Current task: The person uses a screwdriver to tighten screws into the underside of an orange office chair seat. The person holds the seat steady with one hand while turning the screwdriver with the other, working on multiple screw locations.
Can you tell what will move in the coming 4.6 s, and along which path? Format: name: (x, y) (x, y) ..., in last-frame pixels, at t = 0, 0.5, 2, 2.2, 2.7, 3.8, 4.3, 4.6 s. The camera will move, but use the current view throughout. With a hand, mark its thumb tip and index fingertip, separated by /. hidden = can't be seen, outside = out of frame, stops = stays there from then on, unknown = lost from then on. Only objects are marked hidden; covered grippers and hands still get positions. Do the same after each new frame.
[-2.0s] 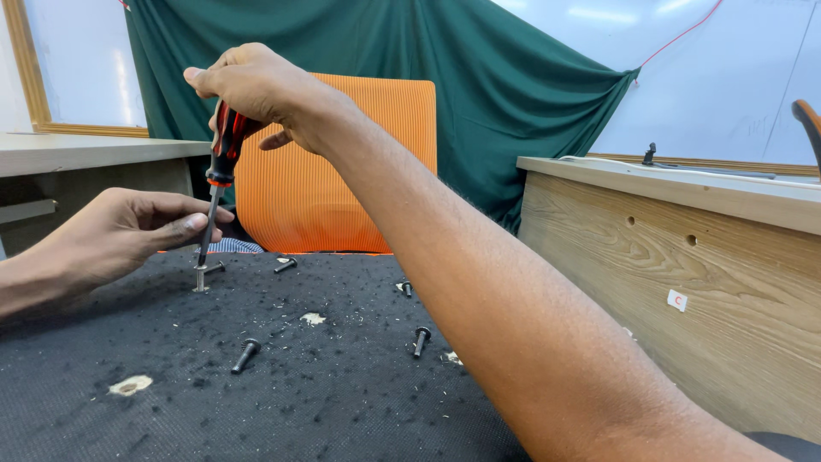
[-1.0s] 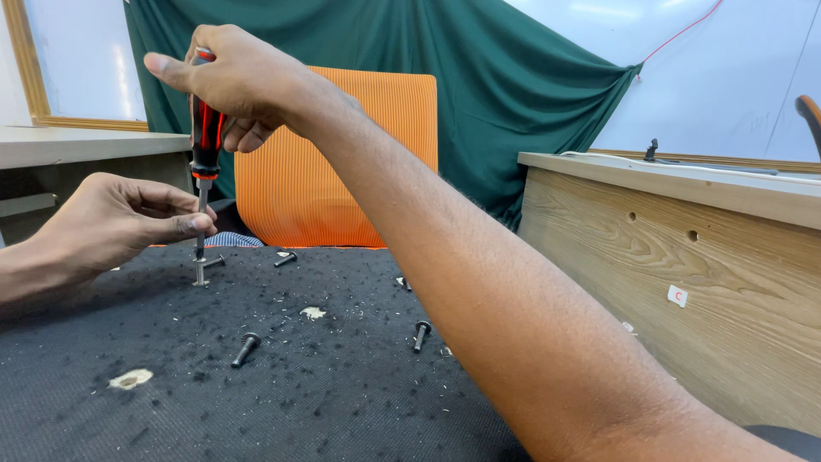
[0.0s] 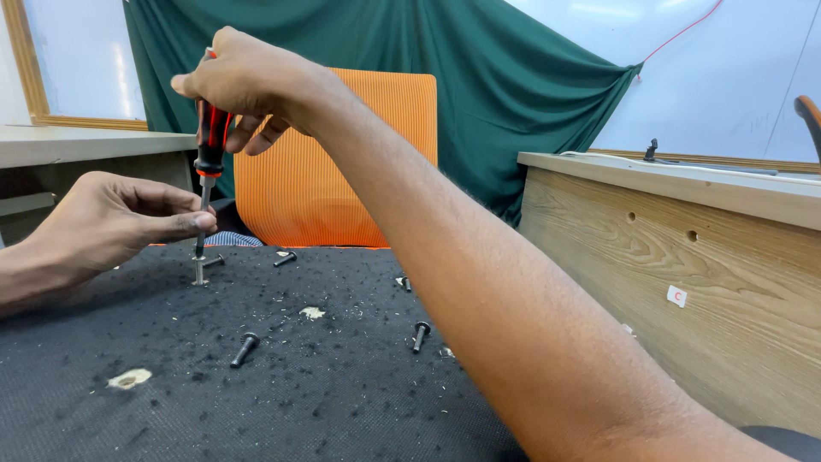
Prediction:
red and black screwdriver: (210, 159) (192, 154) (214, 158) (214, 157) (203, 154) (202, 156) (219, 159) (201, 158)
left hand: (205, 226)/(203, 217) (202, 225)/(202, 219) (212, 222)/(210, 214) (208, 212)/(222, 208) (204, 229)/(196, 222) (192, 217)/(204, 214) (202, 221)/(204, 225) (217, 286)/(179, 291)
right hand: (178, 83)/(216, 115) (163, 80)/(207, 105) (206, 80)/(235, 100) (198, 79)/(227, 95) (180, 83)/(215, 96) (141, 58)/(194, 92) (190, 77)/(231, 105) (178, 72)/(211, 97)

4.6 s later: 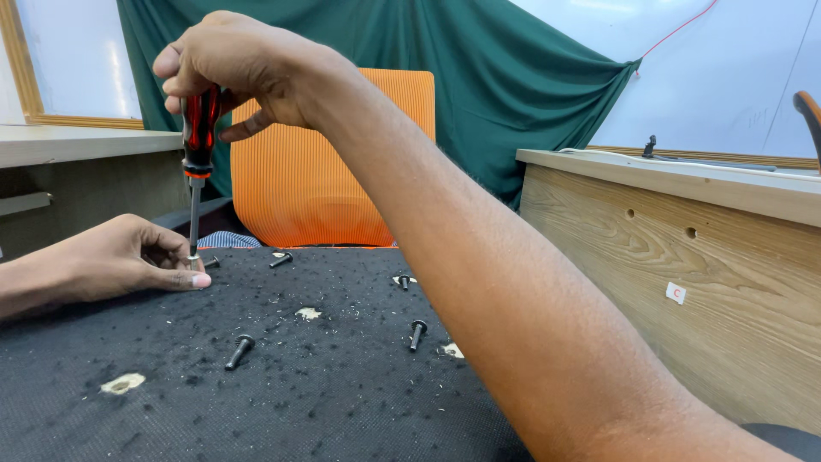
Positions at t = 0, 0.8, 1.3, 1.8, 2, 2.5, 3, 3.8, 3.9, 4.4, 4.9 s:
red and black screwdriver: (198, 157) (193, 158) (220, 158) (235, 163) (204, 159) (223, 160) (227, 160) (227, 159) (212, 158) stops
right hand: (173, 69)/(206, 95) (176, 80)/(212, 103) (194, 84)/(208, 87) (230, 85)/(266, 105) (178, 84)/(183, 84) (230, 90)/(247, 102) (216, 86)/(253, 107) (213, 87)/(234, 109) (192, 75)/(190, 78) (203, 84)/(209, 81) (200, 79)/(223, 77)

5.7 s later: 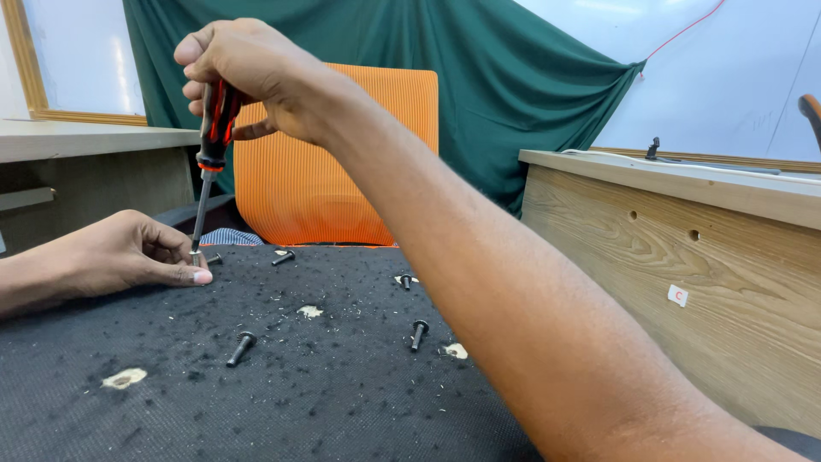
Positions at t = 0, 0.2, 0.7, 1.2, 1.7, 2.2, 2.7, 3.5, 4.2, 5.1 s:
left hand: (210, 282)/(181, 291) (212, 280)/(190, 285) (210, 231)/(214, 232) (201, 213)/(217, 207) (207, 213)/(229, 197) (203, 220)/(216, 211) (203, 219)/(210, 214) (207, 277)/(189, 282) (210, 279)/(196, 284) (209, 279)/(189, 285)
right hand: (197, 72)/(190, 67) (192, 75)/(206, 51) (165, 50)/(218, 68) (181, 60)/(209, 60) (172, 55)/(218, 86) (188, 60)/(219, 67) (196, 76)/(216, 76) (187, 61)/(229, 77) (183, 54)/(208, 83) (159, 58)/(209, 91)

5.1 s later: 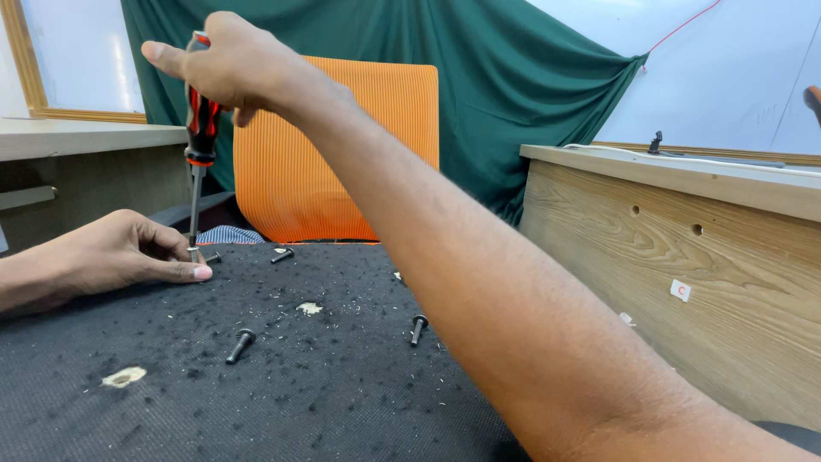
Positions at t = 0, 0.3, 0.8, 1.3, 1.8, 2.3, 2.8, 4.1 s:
right hand: (157, 53)/(208, 86) (198, 57)/(206, 51) (198, 43)/(196, 49) (212, 39)/(207, 42) (229, 65)/(222, 43) (177, 43)/(187, 31) (170, 44)/(245, 91) (158, 61)/(162, 65)

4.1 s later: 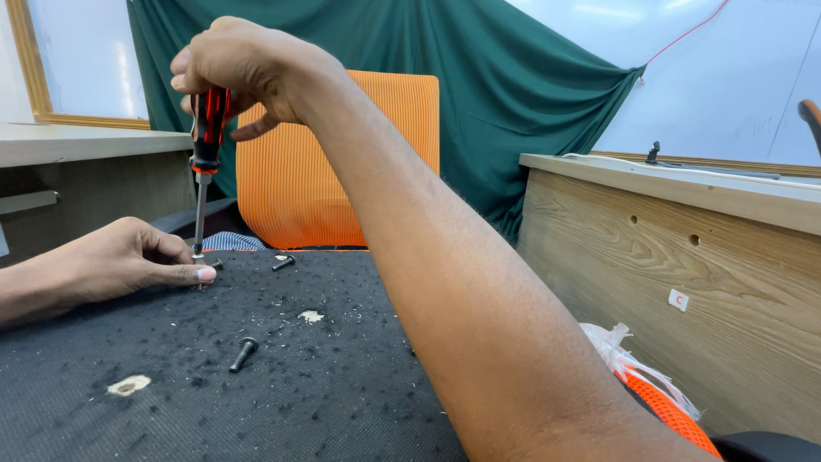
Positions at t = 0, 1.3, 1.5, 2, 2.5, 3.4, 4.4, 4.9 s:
red and black screwdriver: (207, 151) (208, 151) (211, 154) (212, 153) (215, 154) (223, 154) (232, 156) (212, 148)
left hand: (212, 277)/(192, 289) (214, 267)/(201, 282) (212, 267)/(199, 282) (215, 267)/(196, 283) (215, 266)/(196, 281) (212, 264)/(191, 283) (218, 267)/(198, 282) (217, 259)/(194, 278)
right hand: (168, 73)/(171, 76) (194, 84)/(187, 83) (166, 86)/(191, 91) (187, 86)/(210, 90) (165, 61)/(221, 90) (190, 63)/(249, 98) (212, 81)/(255, 79) (188, 73)/(188, 67)

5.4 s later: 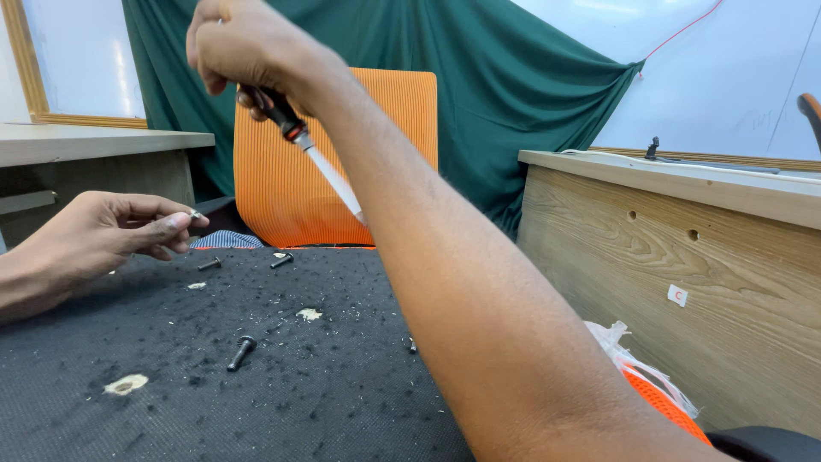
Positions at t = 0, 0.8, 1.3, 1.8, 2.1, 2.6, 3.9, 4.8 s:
red and black screwdriver: (290, 126) (292, 221) (285, 223) (298, 238) (317, 178) (413, 162) (492, 220) (476, 228)
long silver screw: (192, 216) (192, 223) (184, 223) (235, 276) stops
orange chair seat with black underside: (305, 349) (305, 349) (305, 349) (305, 349) (305, 349) (305, 349) (304, 349) (292, 311)
left hand: (183, 220)/(193, 225) (172, 222)/(166, 204) (149, 206)/(155, 196) (37, 193)/(77, 206) (184, 234)/(191, 242) (157, 256)/(160, 256) (75, 292)/(47, 313) (122, 261)/(86, 286)
right hand: (219, 77)/(207, 67) (190, 211)/(198, 217) (198, 239)/(217, 242) (240, 281)/(262, 269) (208, 139)/(243, 153) (375, 96)/(380, 109) (472, 248)/(493, 251) (470, 250)/(485, 248)

